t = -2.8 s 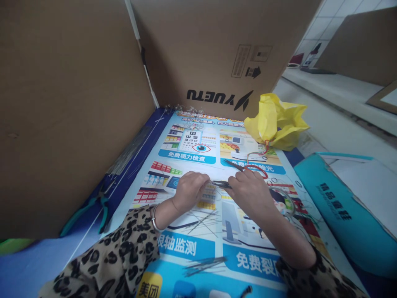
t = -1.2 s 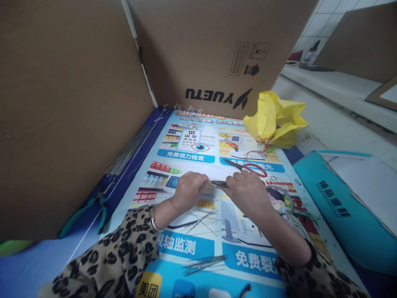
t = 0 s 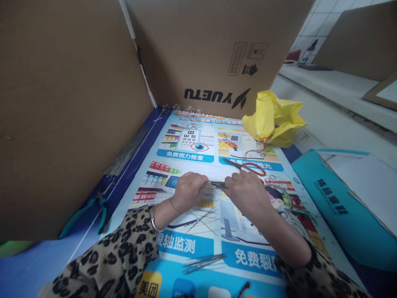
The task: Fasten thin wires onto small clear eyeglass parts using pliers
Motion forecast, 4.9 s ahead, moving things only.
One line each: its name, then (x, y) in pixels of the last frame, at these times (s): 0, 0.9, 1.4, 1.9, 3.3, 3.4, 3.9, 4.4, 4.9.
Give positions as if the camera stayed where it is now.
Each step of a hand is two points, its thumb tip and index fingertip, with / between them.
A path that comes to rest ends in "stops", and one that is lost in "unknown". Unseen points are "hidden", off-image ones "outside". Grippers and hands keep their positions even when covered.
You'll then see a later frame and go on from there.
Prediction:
dark-tipped needle-nose pliers: (222, 185) (235, 175) (233, 184) (224, 185) stops
left hand: (206, 183)/(209, 183) (200, 176)/(204, 178) (202, 179)/(204, 180) (203, 179)/(206, 180) (207, 181)/(207, 182) stops
right hand: (225, 186)/(230, 187) (227, 176)/(224, 177) (221, 182)/(221, 186) (220, 185)/(218, 183) (231, 183)/(229, 186) stops

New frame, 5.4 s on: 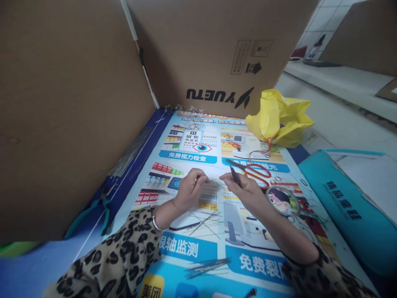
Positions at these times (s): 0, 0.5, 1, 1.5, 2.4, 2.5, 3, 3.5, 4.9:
dark-tipped needle-nose pliers: (236, 178) (234, 182) (229, 185) (224, 186) (224, 186) (224, 186) (224, 186) (224, 186) (227, 179)
thin wire loop with clear part: (210, 182) (215, 184) (212, 184) (209, 183) (210, 183) (210, 183) (210, 183) (210, 183) (201, 186)
left hand: (204, 177)/(206, 179) (208, 181)/(210, 183) (205, 178)/(206, 181) (206, 179)/(207, 181) (208, 181)/(209, 182) (208, 181)/(209, 182) (210, 182)/(209, 183) (210, 181)/(209, 183) (193, 164)/(196, 159)
right hand: (226, 181)/(222, 180) (224, 184)/(223, 186) (222, 185)/(225, 183) (227, 188)/(232, 188) (227, 190)/(233, 189) (227, 190)/(233, 189) (229, 189)/(233, 189) (228, 189)/(232, 189) (228, 182)/(229, 180)

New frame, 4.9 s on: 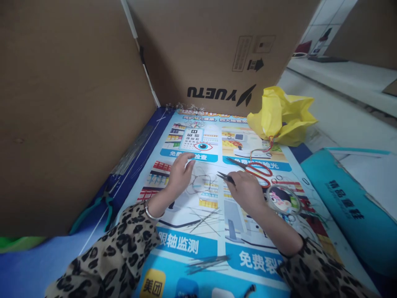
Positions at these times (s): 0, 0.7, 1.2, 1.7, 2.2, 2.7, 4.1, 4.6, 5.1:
dark-tipped needle-nose pliers: (228, 178) (221, 168) (230, 165) stops
thin wire loop with clear part: (202, 185) (200, 177) (202, 173) stops
left hand: (194, 162)/(196, 157) (197, 171)/(196, 172) (199, 170)/(201, 169) (200, 171)/(204, 172) (200, 170)/(204, 167) (201, 170)/(203, 169) (200, 171)/(205, 173) (199, 169)/(203, 169) (200, 171)/(203, 173)
right hand: (228, 180)/(230, 178) (217, 171)/(223, 166) (207, 172)/(206, 166) (209, 172)/(205, 171) (209, 170)/(208, 168) (211, 169)/(208, 167) (211, 171)/(205, 173) (212, 170)/(209, 169) (208, 171)/(205, 170)

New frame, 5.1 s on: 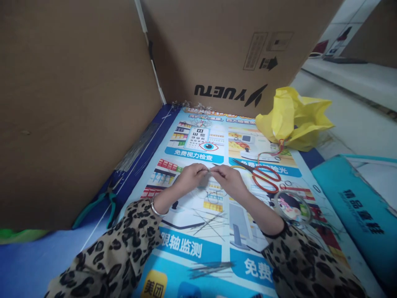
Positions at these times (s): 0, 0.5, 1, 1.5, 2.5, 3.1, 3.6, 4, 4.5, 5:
left hand: (205, 172)/(208, 174) (207, 175)/(209, 168) (202, 165)/(199, 166) (204, 166)/(203, 169) (206, 167)/(205, 172) (203, 164)/(204, 167) (202, 163)/(201, 168) (206, 165)/(204, 167) (198, 162)/(200, 166) (200, 161)/(202, 166)
right hand: (214, 173)/(210, 171) (217, 169)/(215, 172) (222, 166)/(219, 170) (220, 170)/(219, 171) (218, 171)/(217, 171) (214, 176)/(213, 172) (214, 176)/(212, 173) (212, 174)/(215, 176) (217, 170)/(219, 173) (216, 172)/(218, 174)

